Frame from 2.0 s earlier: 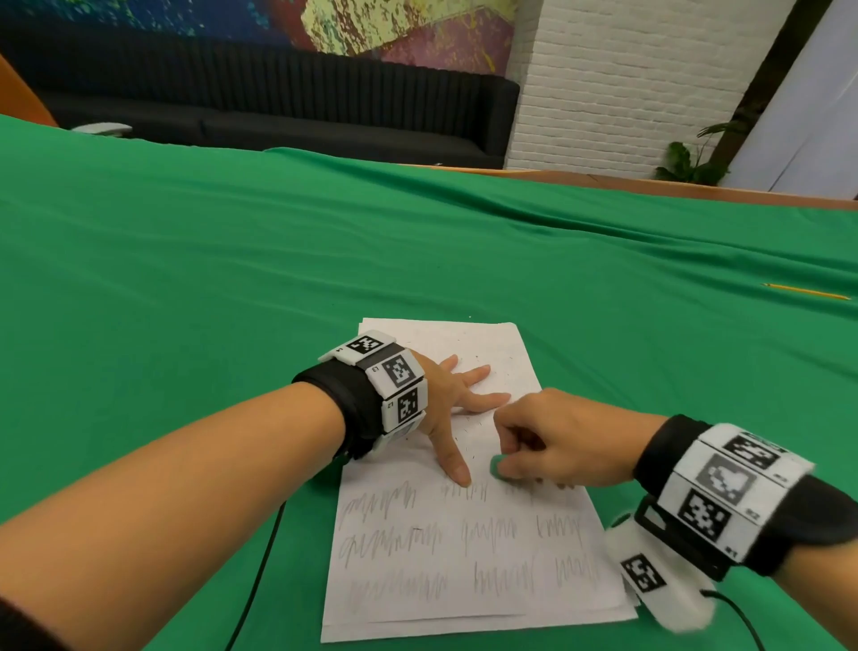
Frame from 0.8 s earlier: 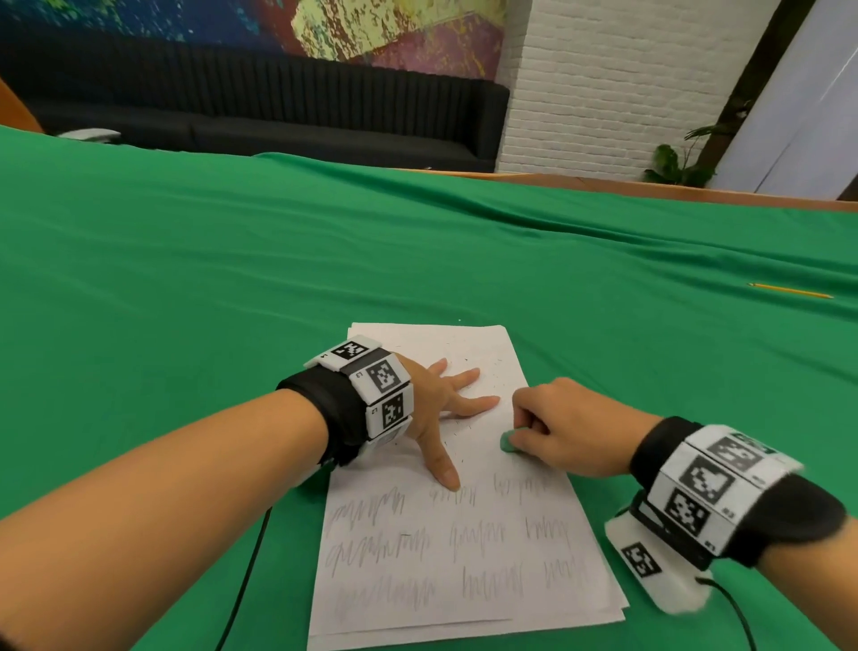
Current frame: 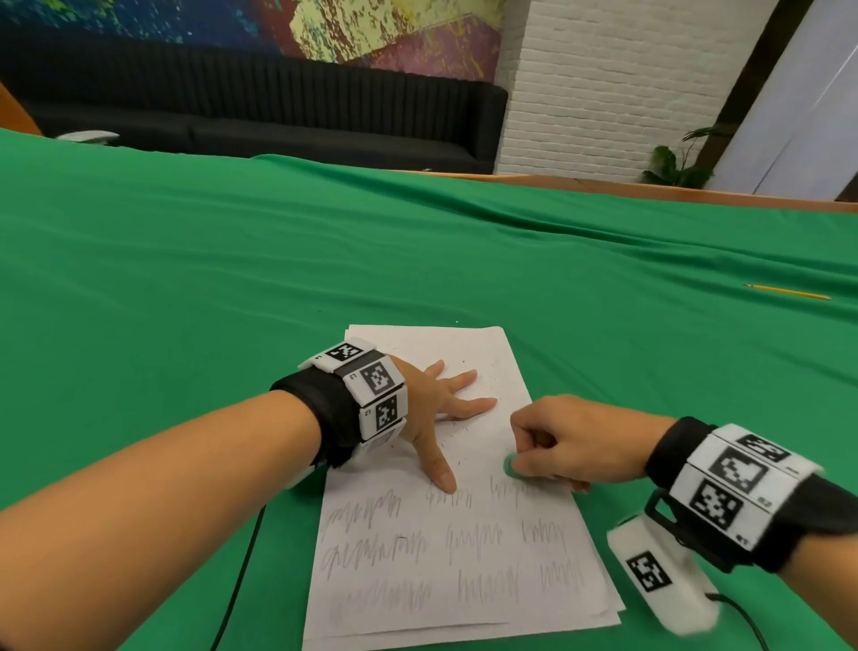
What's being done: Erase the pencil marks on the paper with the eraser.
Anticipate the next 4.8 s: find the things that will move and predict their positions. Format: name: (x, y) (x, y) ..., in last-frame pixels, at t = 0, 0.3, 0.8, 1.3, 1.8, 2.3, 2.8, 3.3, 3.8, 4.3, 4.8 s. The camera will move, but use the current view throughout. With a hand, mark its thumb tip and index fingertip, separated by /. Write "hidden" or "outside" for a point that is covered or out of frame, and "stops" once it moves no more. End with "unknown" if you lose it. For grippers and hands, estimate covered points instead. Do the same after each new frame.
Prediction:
small teal eraser: (511, 466) (515, 455) (522, 446) (519, 442) (513, 459) (522, 448) (531, 438) (517, 433) (498, 447) (503, 441) (453, 458)
left hand: (446, 488)/(492, 397) (447, 488)/(493, 397) (446, 487)/(494, 398) (447, 487)/(493, 398) (446, 486)/(494, 398) (448, 487)/(494, 398) (446, 487)/(495, 399) (449, 489)/(494, 399) (447, 489)/(494, 399) (449, 487)/(494, 397) (477, 483)/(503, 394)
right hand: (506, 460)/(537, 459) (510, 452)/(539, 449) (515, 444)/(546, 441) (519, 442)/(541, 440) (506, 450)/(531, 447) (509, 374)/(536, 379) (521, 429)/(562, 426) (508, 427)/(555, 435) (489, 436)/(536, 445) (497, 435)/(548, 441) (497, 425)/(527, 430)

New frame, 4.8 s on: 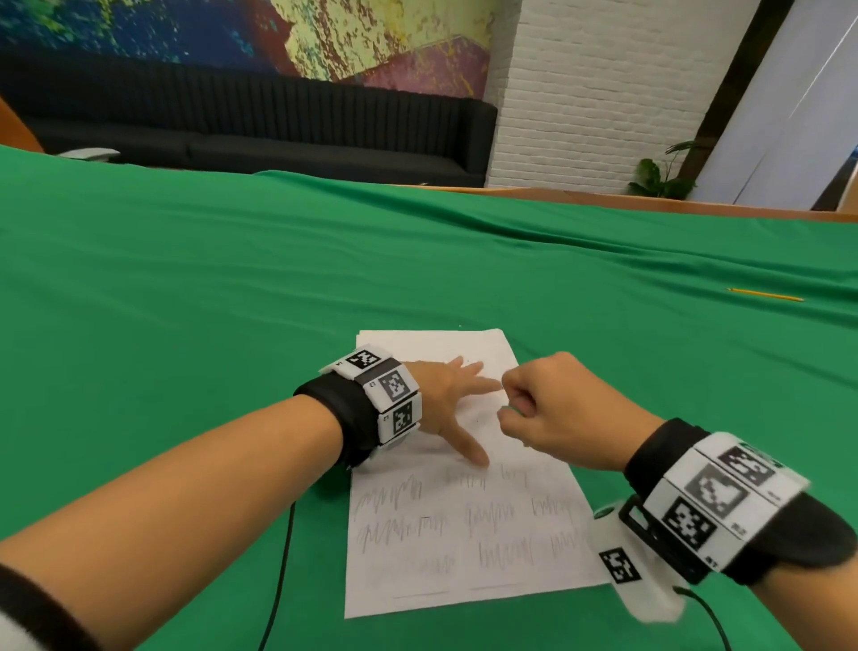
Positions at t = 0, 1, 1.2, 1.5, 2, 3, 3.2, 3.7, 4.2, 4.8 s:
small teal eraser: (466, 443) (362, 478) (365, 482) (365, 482) (356, 514) (363, 490) (372, 475) (372, 494) (378, 510) (385, 508)
left hand: (487, 466)/(507, 388) (356, 544)/(402, 429) (355, 542)/(385, 444) (356, 550)/(394, 431) (354, 551)/(391, 430) (355, 550)/(387, 428) (353, 550)/(386, 424) (353, 551)/(388, 417) stops
right hand: (505, 412)/(533, 414) (356, 482)/(361, 483) (353, 477)/(359, 461) (353, 480)/(365, 471) (348, 510)/(368, 504) (354, 491)/(380, 482) (359, 475)/(387, 467) (362, 495)/(393, 486) (368, 511)/(400, 499) (376, 506)/(407, 493)

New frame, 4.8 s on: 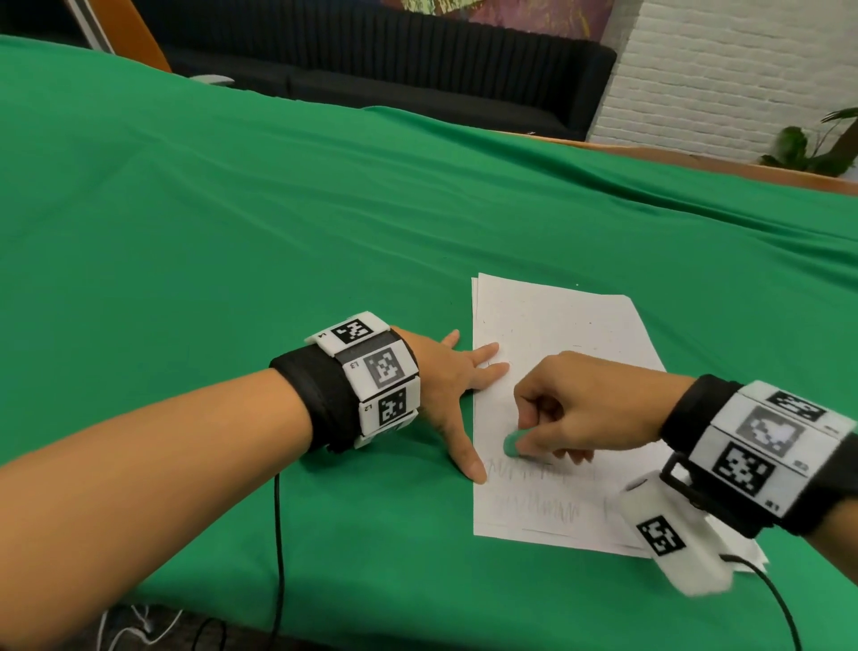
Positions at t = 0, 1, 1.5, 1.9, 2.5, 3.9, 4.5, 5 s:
small teal eraser: (513, 444) (534, 420) (539, 418) (541, 442) (550, 436) (527, 394) (506, 407) (485, 431)
left hand: (479, 477)/(505, 361) (479, 476)/(505, 360) (479, 477)/(507, 361) (477, 477)/(506, 361) (478, 477)/(508, 362) (479, 478)/(506, 362) (480, 478)/(509, 364) (480, 477)/(515, 380)
right hand: (507, 441)/(536, 435) (525, 422)/(556, 418) (528, 419)/(560, 417) (535, 437)/(566, 432) (545, 440)/(576, 434) (512, 390)/(544, 384) (497, 406)/(530, 403) (484, 424)/(514, 423)

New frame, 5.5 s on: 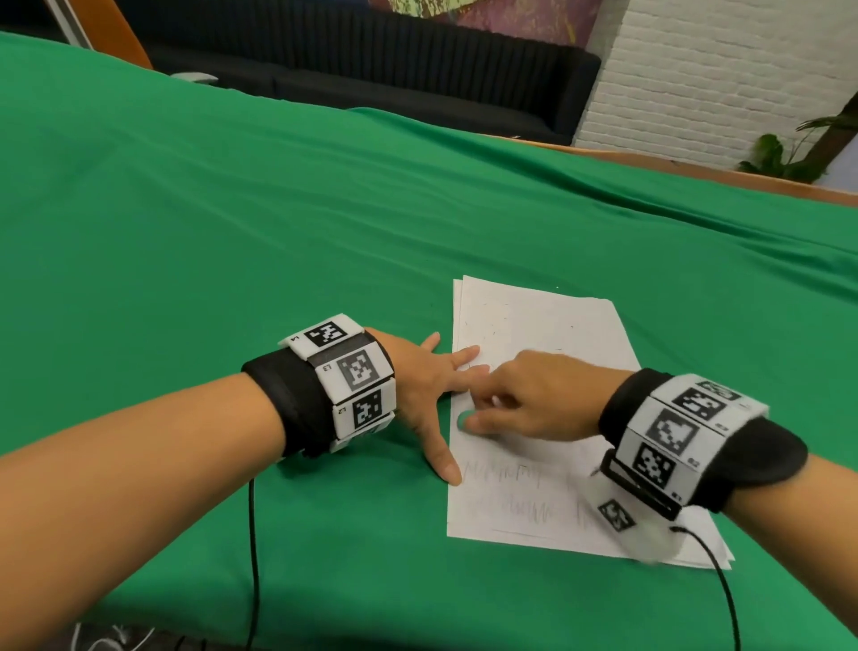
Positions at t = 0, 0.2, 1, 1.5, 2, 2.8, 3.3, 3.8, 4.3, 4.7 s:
small teal eraser: (465, 421) (491, 407) (540, 383) (529, 393) (506, 450) (523, 425) (533, 404) (523, 418) (501, 414) (485, 423)
left hand: (454, 481)/(491, 372) (452, 482)/(484, 364) (453, 481)/(485, 362) (484, 459)/(532, 367) (469, 472)/(526, 365) (469, 473)/(522, 360) (465, 471)/(522, 361) (467, 472)/(527, 364) (477, 473)/(528, 403) (472, 473)/(531, 379)
right hand: (461, 420)/(491, 424) (488, 407)/(530, 412) (532, 386)/(576, 380) (516, 387)/(523, 390) (499, 438)/(532, 436) (516, 416)/(553, 413) (524, 401)/(554, 396) (511, 408)/(533, 405) (497, 404)/(525, 396) (486, 415)/(519, 408)

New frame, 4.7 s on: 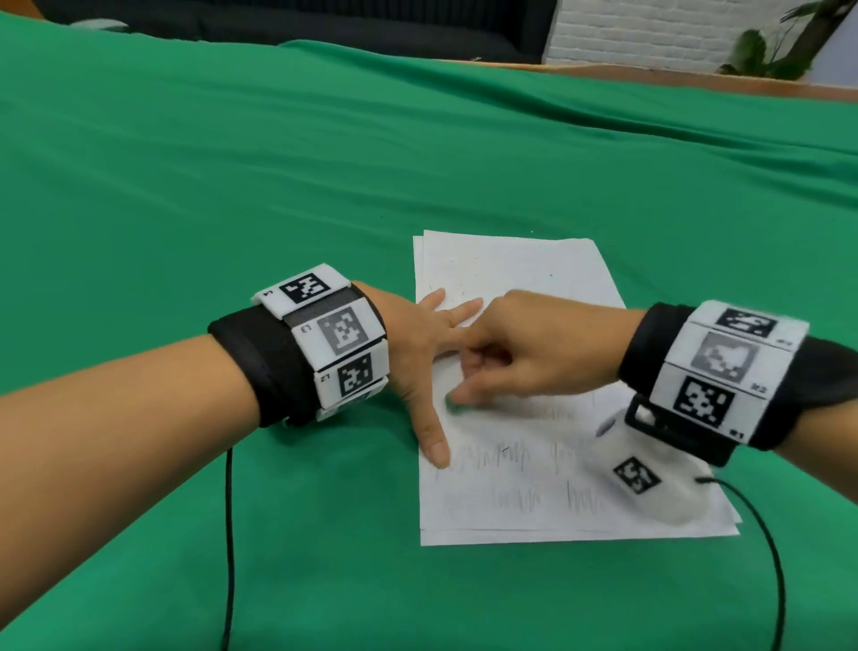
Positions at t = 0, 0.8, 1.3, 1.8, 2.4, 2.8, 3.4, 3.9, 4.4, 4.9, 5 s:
small teal eraser: (456, 404) (460, 367) (430, 392) (563, 352) (550, 376) (541, 391) (542, 406) (545, 404) (552, 382) (573, 371) (569, 374)
left hand: (446, 463)/(507, 343) (439, 461)/(505, 336) (442, 462)/(495, 334) (484, 426)/(495, 305) (515, 376)/(539, 297) (507, 390)/(552, 299) (502, 420)/(554, 304) stops
right hand: (455, 395)/(493, 382) (453, 362)/(478, 357) (423, 384)/(469, 383) (557, 352)/(596, 340) (529, 363)/(534, 381) (528, 379)/(542, 376) (533, 411)/(549, 405) (537, 410)/(555, 403) (545, 392)/(557, 387) (565, 378)/(575, 379) (566, 374)/(575, 372)

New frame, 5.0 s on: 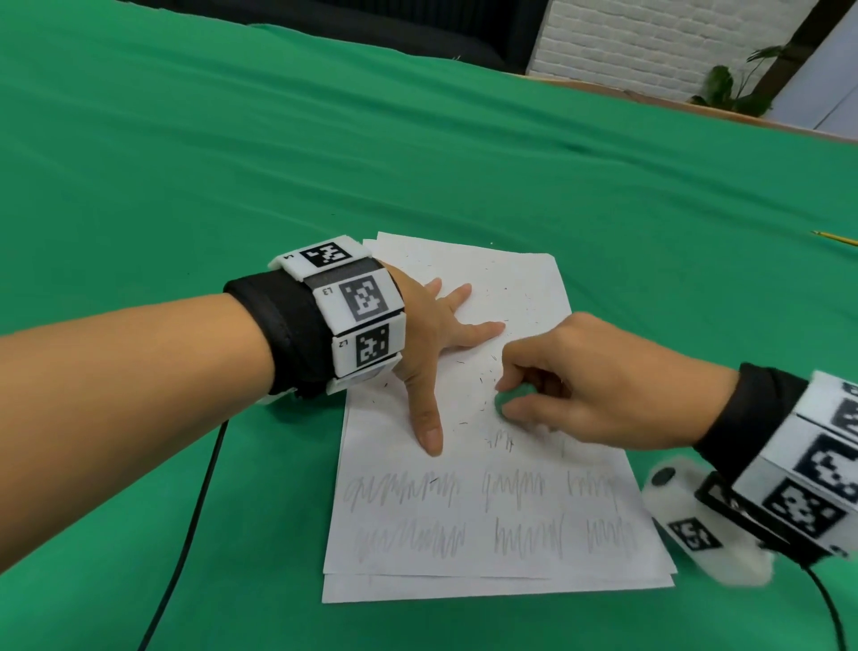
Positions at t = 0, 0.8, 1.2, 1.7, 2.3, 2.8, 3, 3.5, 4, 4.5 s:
small teal eraser: (508, 401) (498, 412) (504, 425) (517, 416) (521, 441) (516, 401) (510, 433) (523, 405) (480, 454) (520, 410)
left hand: (434, 445)/(503, 317) (435, 448)/(516, 339) stops
right hand: (505, 402)/(515, 400) (492, 418)/(524, 418) (497, 426)/(537, 421) (508, 423)/(546, 417) (514, 437)/(552, 432) (509, 400)/(530, 398) (497, 437)/(518, 429) (506, 403)/(540, 397) (473, 443)/(535, 440) (503, 406)/(565, 397)

